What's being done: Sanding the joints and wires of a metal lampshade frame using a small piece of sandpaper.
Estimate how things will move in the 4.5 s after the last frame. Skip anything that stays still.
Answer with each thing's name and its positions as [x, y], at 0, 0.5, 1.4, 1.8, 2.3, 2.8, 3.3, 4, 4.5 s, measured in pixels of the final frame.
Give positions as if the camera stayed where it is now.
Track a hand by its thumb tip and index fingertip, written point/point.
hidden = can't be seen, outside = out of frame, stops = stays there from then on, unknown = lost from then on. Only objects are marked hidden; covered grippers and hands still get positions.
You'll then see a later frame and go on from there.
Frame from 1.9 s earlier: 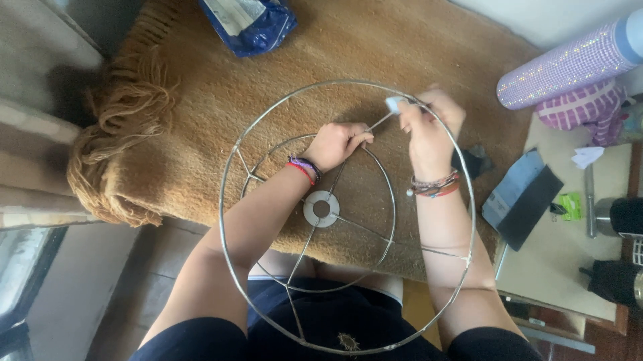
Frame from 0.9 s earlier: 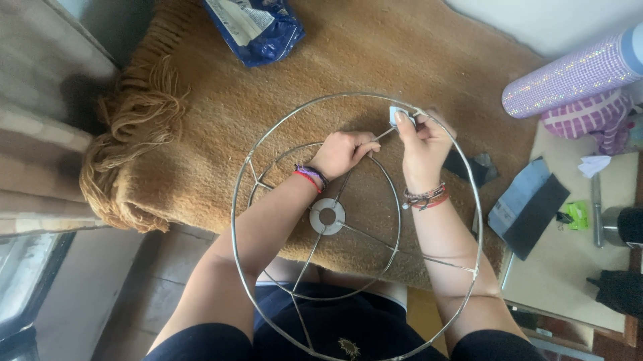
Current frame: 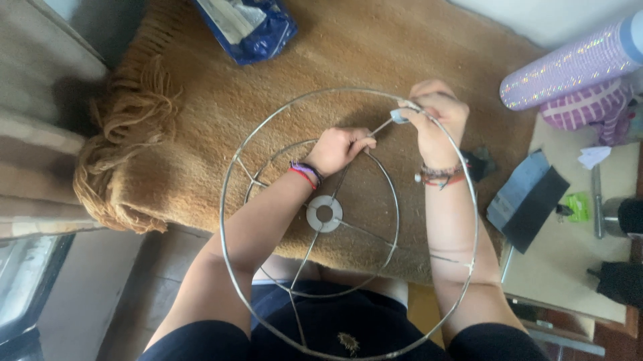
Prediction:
metal wire lampshade frame: [337, 220] [338, 218] [341, 224] [341, 223] [341, 223] [342, 223] [341, 224] [341, 224] [338, 206]
small folded blue-backed sandpaper piece: [399, 116] [370, 136] [440, 131] [407, 111] [426, 124] [401, 111] [414, 117] [402, 111] [423, 102]
left hand: [376, 139]/[369, 148] [373, 140]/[367, 148] [412, 122]/[423, 117] [410, 114]/[403, 131] [411, 114]/[405, 130] [409, 118]/[394, 138] [414, 116]/[398, 137] [412, 117]/[396, 140] [398, 101]/[407, 108]
right hand: [394, 107]/[404, 106] [368, 132]/[375, 133] [435, 128]/[440, 105] [405, 103]/[411, 106] [430, 120]/[443, 125] [401, 100]/[410, 108] [421, 110]/[434, 122] [405, 107]/[416, 115] [421, 99]/[436, 109]

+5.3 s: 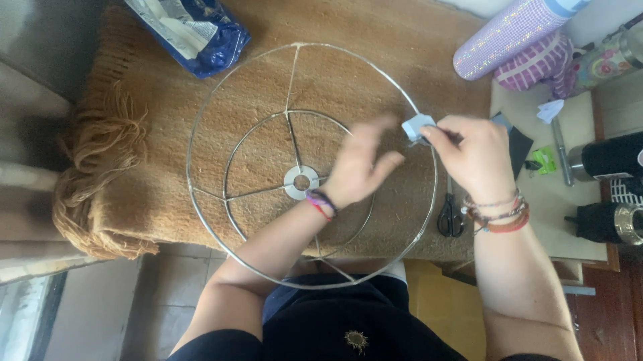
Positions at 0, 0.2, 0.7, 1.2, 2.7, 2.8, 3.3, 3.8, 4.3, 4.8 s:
metal wire lampshade frame: [307, 175] [300, 176] [275, 172] [272, 171] [269, 174] [271, 175] [299, 153] [310, 152] [319, 167] [306, 142]
small folded blue-backed sandpaper piece: [418, 127] [445, 113] [397, 99] [367, 97] [367, 108] [351, 87] [451, 129] [445, 163] [442, 171] [396, 186]
left hand: [388, 147]/[388, 123] [406, 150]/[409, 161] [361, 104]/[358, 116] [354, 101]/[357, 122] [357, 105]/[357, 125] [358, 107]/[359, 126] [392, 95]/[387, 122] [345, 225]/[348, 215] [391, 241]/[378, 231] [340, 228]/[330, 218]
right hand: [426, 126]/[436, 146] [455, 115]/[454, 129] [402, 100]/[405, 101] [374, 96]/[384, 111] [382, 103]/[390, 128] [364, 77]/[371, 102] [457, 127]/[443, 127] [449, 178]/[475, 145] [454, 184]/[455, 169] [410, 186]/[387, 168]

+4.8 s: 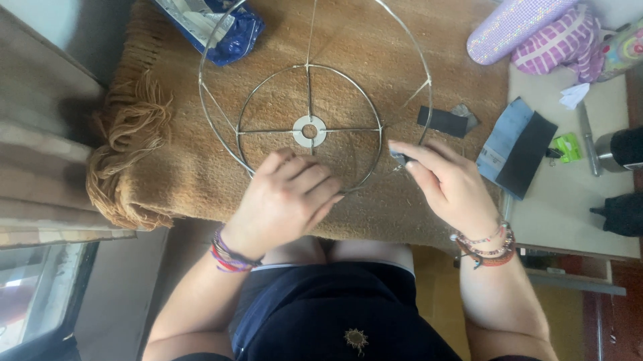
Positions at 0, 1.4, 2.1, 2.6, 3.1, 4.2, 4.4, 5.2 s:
metal wire lampshade frame: [312, 112] [312, 106] [320, 115] [326, 115] [326, 115] [360, 119] [379, 107] [399, 99]
small folded blue-backed sandpaper piece: [400, 157] hidden [371, 163] [363, 150] [342, 153] [372, 161] [400, 164] [445, 157]
left hand: [344, 195]/[335, 187] [351, 197]/[328, 191] [345, 234]/[326, 227] [343, 215]/[345, 193] [222, 100]/[233, 57] [269, 112]/[269, 123] [289, 112]/[286, 124] [336, 159]/[324, 127]
right hand: [413, 157]/[391, 140] [382, 180]/[374, 180] [371, 167]/[366, 161] [370, 151]/[364, 147] [349, 156]/[345, 150] [378, 161]/[372, 155] [408, 164]/[400, 158] [454, 155]/[445, 160]

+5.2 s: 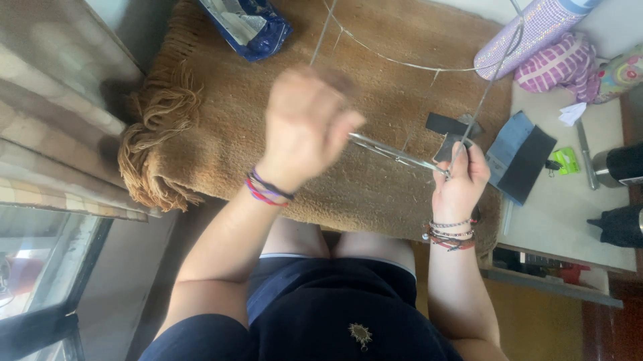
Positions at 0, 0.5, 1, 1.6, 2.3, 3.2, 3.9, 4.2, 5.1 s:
metal wire lampshade frame: [414, 85] [396, 87] [391, 86] [385, 87] [392, 94] [375, 92] [386, 91] [395, 127] [351, 151]
small folded blue-backed sandpaper piece: [451, 148] [463, 137] [462, 133] [457, 136] [461, 140] [485, 122] [500, 117] [433, 152] [414, 163]
left hand: [362, 119]/[351, 96] [421, 150]/[402, 134] [463, 161]/[452, 157] [430, 160]/[434, 158] [417, 164]/[427, 157] [373, 58]/outside [354, 50]/[340, 88] [349, 28]/[339, 87] [312, 52]/[308, 71]
right hand: [460, 147]/[451, 151] [471, 135]/[460, 138] [466, 132]/[458, 131] [462, 135]/[456, 129] [469, 139]/[460, 138] [493, 111]/[481, 120] [509, 109]/[504, 110] [435, 146]/[432, 144] [419, 58]/[411, 43]

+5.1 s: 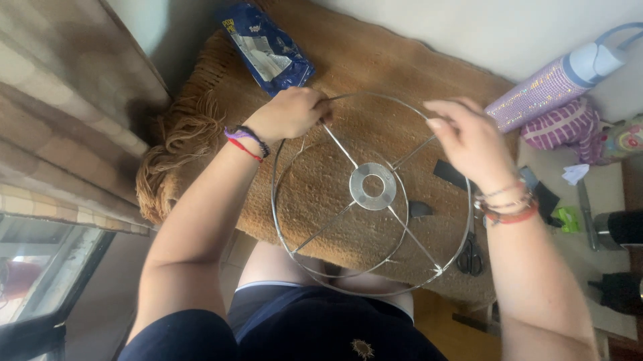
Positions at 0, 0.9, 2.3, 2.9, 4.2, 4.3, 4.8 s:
metal wire lampshade frame: [362, 196] [359, 187] [358, 188] [378, 182] [387, 116] [384, 115] [394, 115]
left hand: [334, 101]/[328, 116] [358, 94]/[344, 105] [330, 79]/[340, 95] [323, 92]/[339, 108] [333, 82]/[349, 88] [329, 76]/[345, 82] [252, 40]/outside
right hand: [435, 119]/[428, 104] [370, 98]/[369, 104] [363, 94]/[365, 97] [472, 105]/[456, 109] [489, 144]/[491, 123] [497, 142]/[484, 128] [568, 162]/[485, 117]

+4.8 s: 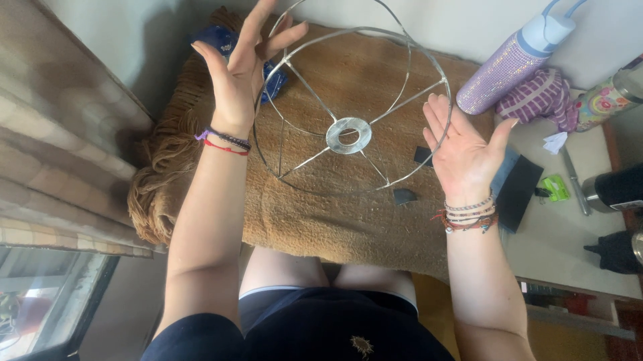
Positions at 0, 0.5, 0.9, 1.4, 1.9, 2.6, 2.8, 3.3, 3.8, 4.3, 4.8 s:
metal wire lampshade frame: [345, 102] [355, 110] [356, 119] [355, 136] [358, 146] [329, 153] [329, 153] [329, 151] [328, 149] [317, 136] [318, 137]
small folded blue-backed sandpaper piece: [404, 196] [404, 196] [404, 196] [439, 202] [467, 192] [447, 186] [441, 200] [408, 214] [398, 208] [352, 198] [351, 197]
left hand: [194, 50]/outside [258, 46]/[273, 8] [292, 91]/[308, 89] [323, 120]/[307, 141] [264, 146]/[284, 169] [261, 209]/[240, 198] [280, 236]/[274, 224] [352, 226]/[347, 211] [368, 221]/[369, 225] [340, 207]/[326, 207] [341, 208]/[327, 208]
right hand: [516, 124]/[440, 95] [539, 122]/[466, 94] [412, 189]/[418, 172] [434, 198]/[437, 189] [453, 188]/[464, 183] [446, 186]/[446, 179] [446, 195]/[445, 191] [425, 200]/[439, 195] [397, 230]/[394, 209] [358, 206]/[349, 197] [359, 200]/[350, 199]

